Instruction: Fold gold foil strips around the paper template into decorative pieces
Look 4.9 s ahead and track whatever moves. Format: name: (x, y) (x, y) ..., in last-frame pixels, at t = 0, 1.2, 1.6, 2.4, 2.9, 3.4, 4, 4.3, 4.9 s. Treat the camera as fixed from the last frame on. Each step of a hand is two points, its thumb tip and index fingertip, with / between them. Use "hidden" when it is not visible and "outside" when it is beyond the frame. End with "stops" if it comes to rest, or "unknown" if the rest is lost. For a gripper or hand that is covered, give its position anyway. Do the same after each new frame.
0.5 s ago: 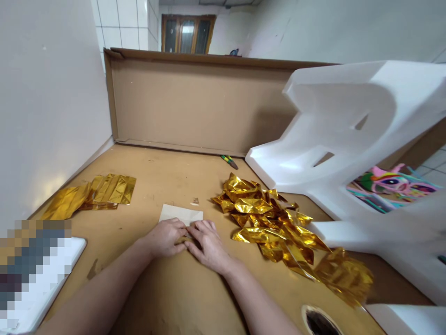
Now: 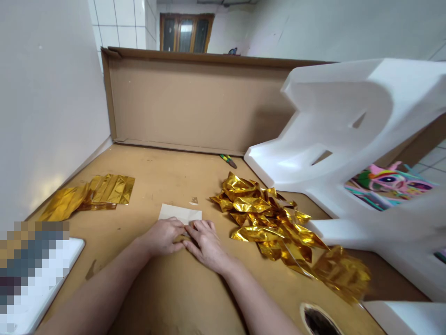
left hand: (185, 243)/(189, 236) (168, 223)/(162, 232) (163, 220)/(162, 224) (160, 218)/(164, 221) (162, 219)/(169, 223) (165, 223)/(175, 227) (175, 231)/(176, 234) (170, 227)/(169, 233) (175, 234)/(172, 230)
right hand: (184, 239)/(183, 234) (192, 236)/(195, 238) (190, 237)/(195, 239) (191, 232)/(195, 238) (189, 232)/(194, 237) (179, 242)/(180, 227) (180, 241)/(181, 229) (185, 235)/(188, 233) (186, 237)/(189, 235)

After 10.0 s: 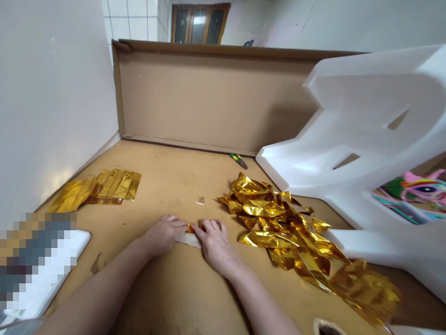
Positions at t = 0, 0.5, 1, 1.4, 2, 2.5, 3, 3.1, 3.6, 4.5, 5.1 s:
gold foil sheet with pale paper backing: (187, 235) (186, 235) (185, 234) (185, 234) (185, 232) (185, 232) (183, 231) (182, 232) (172, 231) (197, 228) (193, 226)
left hand: (177, 234)/(191, 233) (178, 229)/(184, 232) (171, 228)/(173, 231) (170, 229)/(174, 230) (166, 225)/(167, 228) (172, 233)/(167, 229) (166, 226)/(172, 221) (164, 223)/(172, 217) (168, 219)/(177, 209) (176, 225)/(184, 221) (182, 236)/(183, 242)
right hand: (202, 234)/(187, 223) (203, 233)/(193, 228) (204, 232)/(197, 231) (203, 231)/(197, 232) (205, 232)/(200, 232) (205, 234)/(201, 232) (194, 243)/(200, 239) (189, 248)/(198, 245) (174, 274)/(176, 252) (176, 254)/(184, 237) (186, 247)/(190, 239)

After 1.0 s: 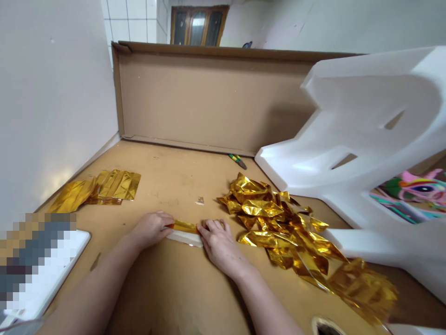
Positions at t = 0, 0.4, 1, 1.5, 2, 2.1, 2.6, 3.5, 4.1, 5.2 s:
gold foil sheet with pale paper backing: (184, 234) (184, 234) (184, 232) (184, 232) (182, 231) (181, 232) (171, 231) (196, 228) stops
left hand: (170, 228)/(173, 231) (169, 229)/(173, 230) (165, 225)/(166, 228) (171, 233)/(166, 229) (166, 226)/(171, 221) (164, 223)/(172, 217) (167, 219)/(176, 209) (175, 225)/(183, 221) (181, 236)/(182, 242) (187, 240)/(190, 236)
right hand: (203, 231)/(196, 231) (202, 230)/(197, 232) (204, 232)/(199, 232) (204, 234)/(200, 232) (193, 242)/(199, 239) (189, 247)/(197, 244) (173, 274)/(175, 252) (175, 254)/(183, 236) (185, 247)/(189, 239) (195, 239)/(193, 237)

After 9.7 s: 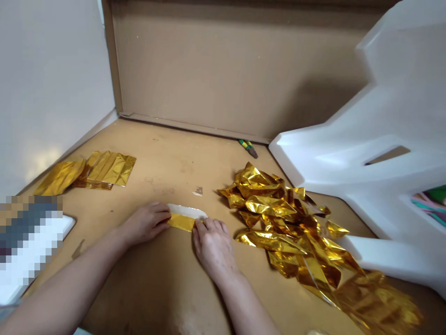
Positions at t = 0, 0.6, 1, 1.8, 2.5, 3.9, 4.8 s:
left hand: (169, 222)/(170, 224) (169, 220)/(167, 224) (172, 222)/(172, 224) (175, 226)/(177, 229) (178, 230)/(180, 235) (175, 227)/(173, 228) (182, 245)/(187, 236)
right hand: (196, 225)/(194, 224) (186, 226)/(185, 220) (176, 234)/(176, 219) (194, 226)/(190, 221) (189, 231)/(185, 231) (203, 219)/(195, 214) (200, 223)/(192, 214)

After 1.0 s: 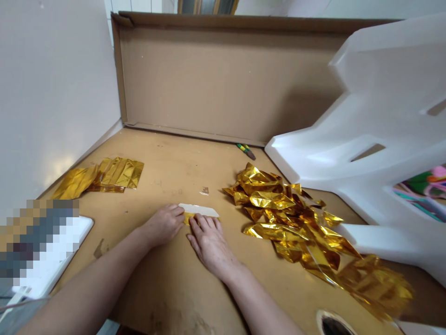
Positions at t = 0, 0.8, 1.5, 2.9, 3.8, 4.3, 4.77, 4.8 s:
left hand: (183, 222)/(182, 224) (187, 225)/(188, 228) (190, 228)/(192, 233) (187, 226)/(184, 227) (195, 243)/(199, 234) (195, 243)/(204, 232) (174, 222)/(173, 229) (174, 221)/(172, 228)
right hand: (189, 232)/(187, 219) (204, 225)/(200, 221) (200, 229)/(196, 230) (212, 218)/(204, 214) (210, 221)/(200, 214) (198, 225)/(189, 216) stops

